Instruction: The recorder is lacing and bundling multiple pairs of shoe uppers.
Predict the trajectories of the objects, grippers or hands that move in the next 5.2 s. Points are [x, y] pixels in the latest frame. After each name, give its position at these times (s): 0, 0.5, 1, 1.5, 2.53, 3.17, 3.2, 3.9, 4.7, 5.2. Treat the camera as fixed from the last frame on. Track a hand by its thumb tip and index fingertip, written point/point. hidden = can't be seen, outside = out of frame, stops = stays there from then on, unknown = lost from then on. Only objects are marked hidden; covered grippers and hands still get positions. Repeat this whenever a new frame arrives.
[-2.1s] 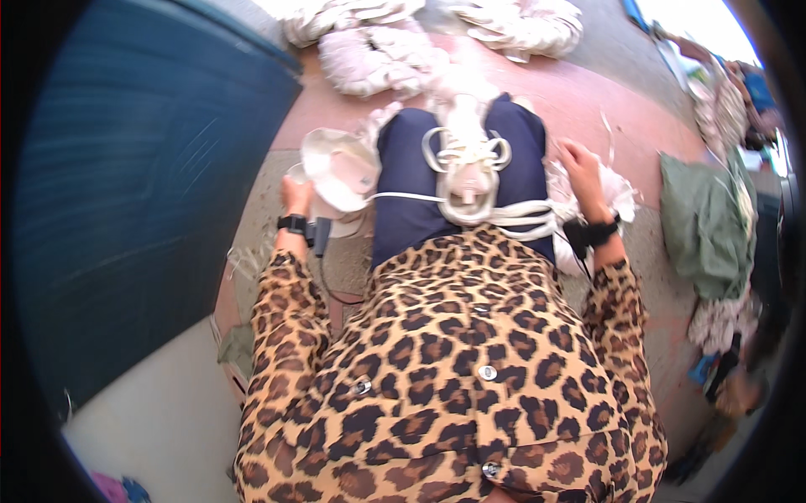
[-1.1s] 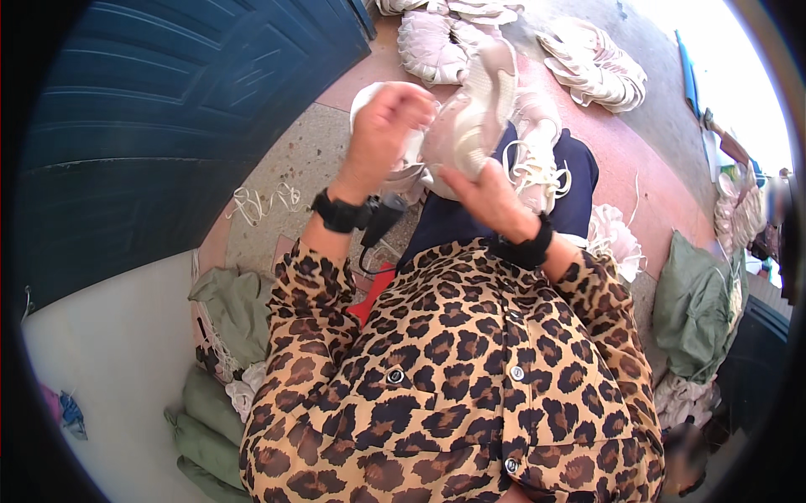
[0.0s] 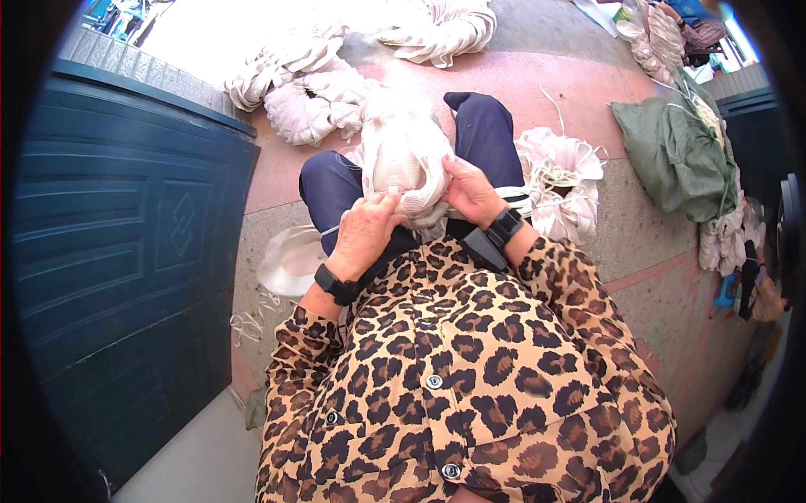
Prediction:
stack of pink and white shoe uppers: [405, 161] [389, 160] [373, 145] [313, 115] [282, 109] [332, 135] [343, 127] [410, 148] [406, 163] [413, 164]
left hand: [401, 220]/[397, 198] [383, 227]/[381, 210] [359, 196]/[341, 168] [286, 159]/[272, 129] [299, 165]/[264, 141] [364, 211]/[329, 181] [375, 209]/[347, 178] [423, 219]/[416, 193] [416, 240]/[420, 220] [414, 219]/[413, 212]
right hand: [447, 156]/[433, 151] [423, 179]/[402, 190] [412, 169]/[408, 167] [359, 94]/[359, 92] [299, 85]/[289, 87] [382, 109]/[366, 109] [402, 114]/[385, 112] [448, 161]/[443, 167] [532, 178]/[528, 175] [515, 196]/[511, 191]

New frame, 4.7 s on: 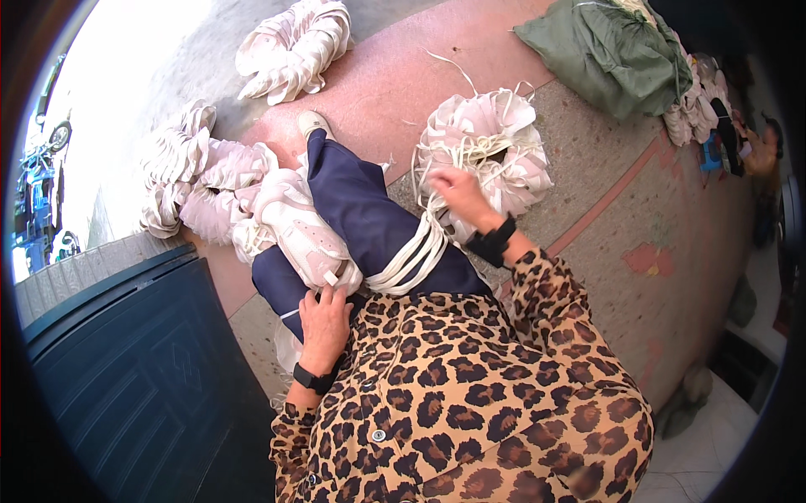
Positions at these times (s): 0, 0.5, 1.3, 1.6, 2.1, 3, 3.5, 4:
flat white shoelace: hidden hidden hidden [456, 170] [483, 156] [475, 261] [457, 261] [451, 267]
left hand: [348, 305]/[343, 287] [331, 299]/[328, 292] [302, 316]/[300, 316] [299, 315]/[297, 315] [294, 291]/[296, 291] [367, 322]/[367, 322] [383, 311]/[382, 307] [371, 306]/[372, 310]
right hand: [435, 185]/[431, 181] [443, 185]/[438, 181] [442, 169]/[430, 157] [447, 164]/[449, 165] [494, 166]/[485, 163] [588, 177]/[583, 180] [540, 177]/[539, 154] [381, 321]/[388, 316]

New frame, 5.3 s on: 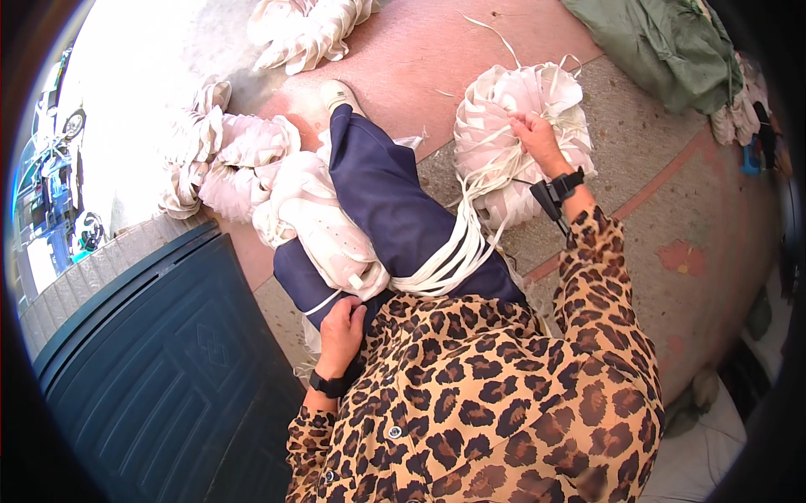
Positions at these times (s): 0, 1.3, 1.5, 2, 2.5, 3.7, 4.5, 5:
flat white shoelace: [506, 170] [578, 329] [445, 321] [369, 290] [415, 245] [324, 216] [316, 218] [309, 214]
left hand: [363, 310]/[359, 305] [346, 292]/[348, 284] [361, 297]/[354, 271] [348, 310]/[360, 304] [353, 288]/[358, 288] [321, 221]/[314, 220] [318, 225]/[311, 221] [313, 225]/[306, 219]

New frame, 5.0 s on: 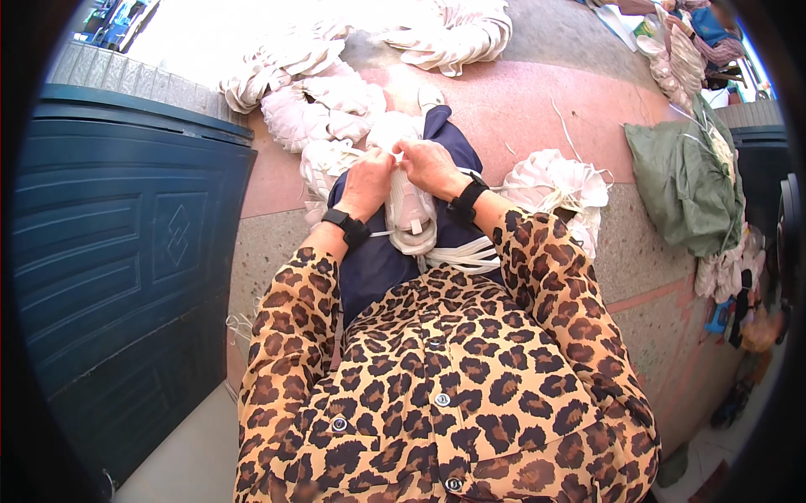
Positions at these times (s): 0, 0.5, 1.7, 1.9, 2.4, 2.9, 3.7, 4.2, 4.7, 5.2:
flat white shoelace: [397, 156] [381, 167] [412, 161] [409, 161] [399, 163] [412, 165] [387, 167] [385, 152] [396, 159] [391, 168]
left hand: [392, 167]/[389, 160] [139, 275]/[139, 270] [408, 164]/[410, 165] [406, 161]/[411, 162] [385, 170]/[388, 161] [414, 176]/[406, 177] [355, 187]/[366, 182] [380, 165]/[377, 170] [387, 165]/[381, 167] [384, 183]/[384, 173]
right hand: [406, 162]/[402, 152] [553, 165]/[544, 160] [424, 162]/[422, 162] [423, 163]/[420, 162] [412, 172]/[422, 162] [421, 173]/[423, 165] [397, 256]/[392, 254] [393, 155]/[404, 151] [403, 147]/[407, 156] [394, 177]/[405, 177]

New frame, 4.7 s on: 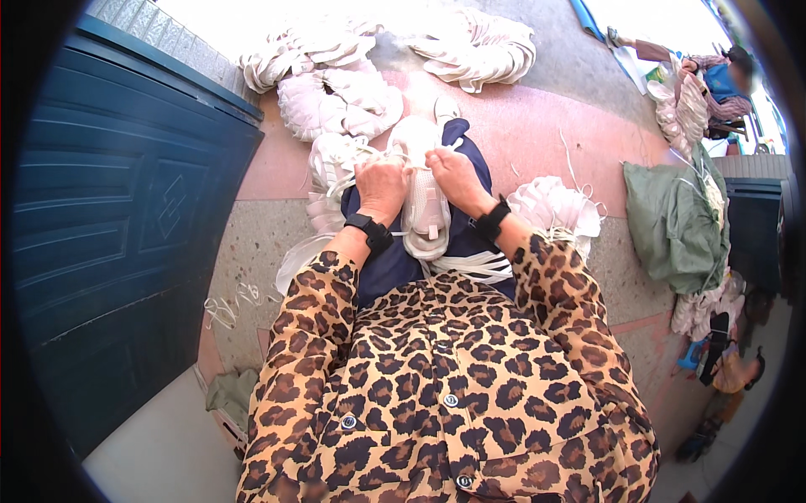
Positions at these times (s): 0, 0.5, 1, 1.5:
flat white shoelace: [418, 165] [410, 173] [414, 177] [465, 184]
left hand: [407, 169]/[401, 170] [402, 186]/[402, 177] [407, 198]/[408, 183] [468, 197]/[465, 196]
right hand: [429, 155]/[429, 164] [412, 182]/[422, 184] [422, 199]/[427, 197] [465, 182]/[448, 186]

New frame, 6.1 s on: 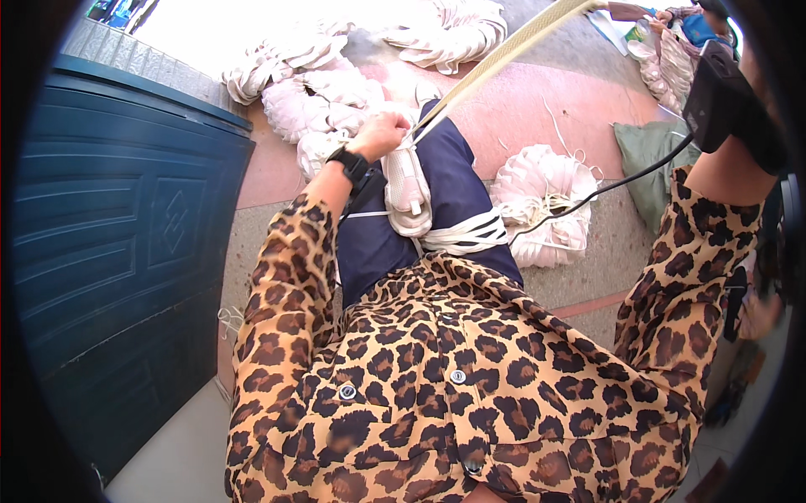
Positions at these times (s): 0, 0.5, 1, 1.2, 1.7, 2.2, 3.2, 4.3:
flat white shoelace: [435, 116] [429, 133] [407, 138] [396, 146] [399, 155] [398, 159] [403, 155] [425, 149]
left hand: [399, 132]/[400, 130] [366, 165]/[369, 168] [220, 132]/[223, 145] [112, 230]/[116, 235] [367, 179]/[369, 176] [383, 167]/[381, 170] [392, 159]/[380, 164] [416, 138]/[415, 129]

